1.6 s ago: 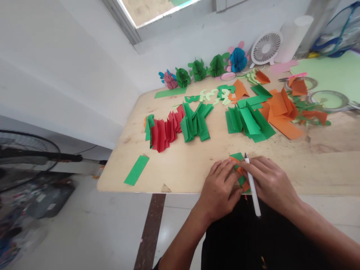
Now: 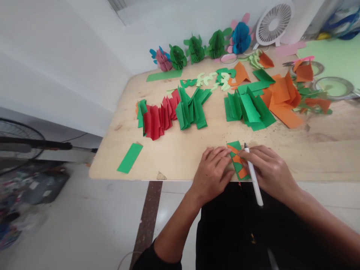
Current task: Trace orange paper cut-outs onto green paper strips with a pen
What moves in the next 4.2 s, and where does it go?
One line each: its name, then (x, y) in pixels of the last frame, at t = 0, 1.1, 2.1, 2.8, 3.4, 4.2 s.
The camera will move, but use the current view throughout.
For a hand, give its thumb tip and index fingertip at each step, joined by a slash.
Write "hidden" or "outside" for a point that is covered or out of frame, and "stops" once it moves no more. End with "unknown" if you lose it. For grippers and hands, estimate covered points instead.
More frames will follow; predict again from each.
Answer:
white pen: (254, 175) (258, 182) (258, 183) (257, 184) stops
right hand: (247, 162)/(238, 155) (247, 165)/(240, 162) (247, 167)/(241, 165) (246, 171)/(239, 165) stops

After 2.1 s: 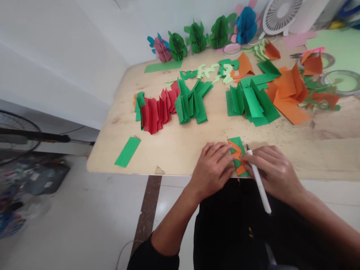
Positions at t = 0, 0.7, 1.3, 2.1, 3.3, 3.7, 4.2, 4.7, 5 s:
left hand: (234, 168)/(236, 160) (237, 170)/(236, 159) (234, 170)/(236, 159) (238, 171)/(237, 159) (237, 172)/(237, 159) (240, 173)/(237, 159) stops

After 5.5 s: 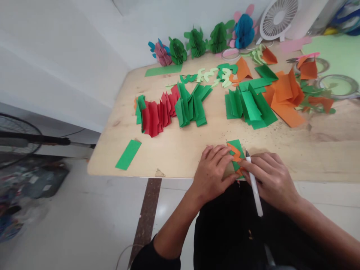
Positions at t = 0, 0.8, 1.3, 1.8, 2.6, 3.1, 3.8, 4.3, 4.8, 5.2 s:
left hand: (241, 174)/(235, 161) (232, 169)/(233, 161) (228, 158)/(232, 154) (225, 148)/(230, 148) (227, 149)/(229, 149) (230, 148)/(230, 147) (229, 150)/(229, 149) (229, 161)/(233, 158) (228, 163)/(230, 160) (232, 167)/(232, 160)

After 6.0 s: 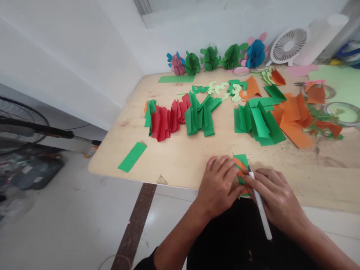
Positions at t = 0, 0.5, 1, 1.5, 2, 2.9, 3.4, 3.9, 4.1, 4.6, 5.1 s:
white pen: (260, 204) (259, 204) (260, 203) (282, 166) (272, 164) (266, 167) (265, 167) (270, 164) (269, 164) (266, 166) (268, 171)
right hand: (252, 187)/(241, 179) (251, 187)/(242, 180) (251, 187)/(241, 178) (248, 157)/(242, 155) (243, 157)/(242, 155) (241, 156)/(239, 155) (242, 157)/(238, 155) (242, 157)/(239, 157) (242, 157)/(239, 157) (240, 158)/(238, 158) (243, 161)/(240, 161)

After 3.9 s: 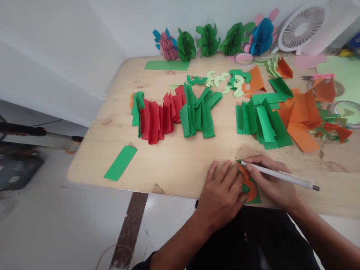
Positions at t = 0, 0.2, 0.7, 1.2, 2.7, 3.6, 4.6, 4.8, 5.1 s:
white pen: (278, 175) (278, 175) (274, 176) (277, 182) (291, 204) (293, 208) (293, 203) (295, 207) (300, 214)
left hand: (247, 194)/(244, 174) (247, 194)/(243, 174) (246, 194)/(244, 173) (247, 194)/(244, 174) (247, 194)/(247, 179) (246, 194)/(248, 180) (247, 194)/(247, 181) stops
right hand: (248, 166)/(244, 163) (247, 165)/(244, 164) (245, 166)/(242, 165) (248, 169)/(245, 168) (260, 183)/(258, 183) (261, 186)/(259, 186) (263, 186)/(259, 188) (265, 189)/(261, 190) (267, 192)/(263, 193)

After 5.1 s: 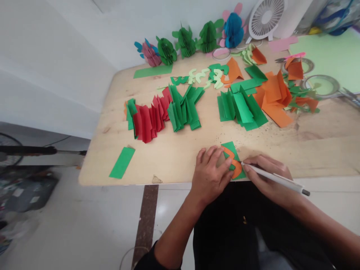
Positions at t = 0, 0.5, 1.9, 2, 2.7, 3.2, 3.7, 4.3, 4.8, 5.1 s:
white pen: (274, 178) (276, 182) (265, 197) (264, 197) (282, 181) (284, 190) (276, 203) (283, 193) (278, 193) (275, 194)
right hand: (246, 165)/(244, 167) (249, 169)/(246, 170) (244, 174)/(237, 168) (244, 174)/(238, 167) (250, 168)/(248, 167) (249, 178)/(248, 181) (246, 181)/(239, 178) (247, 180)/(243, 179) (243, 182)/(241, 184) (241, 183)/(240, 185)

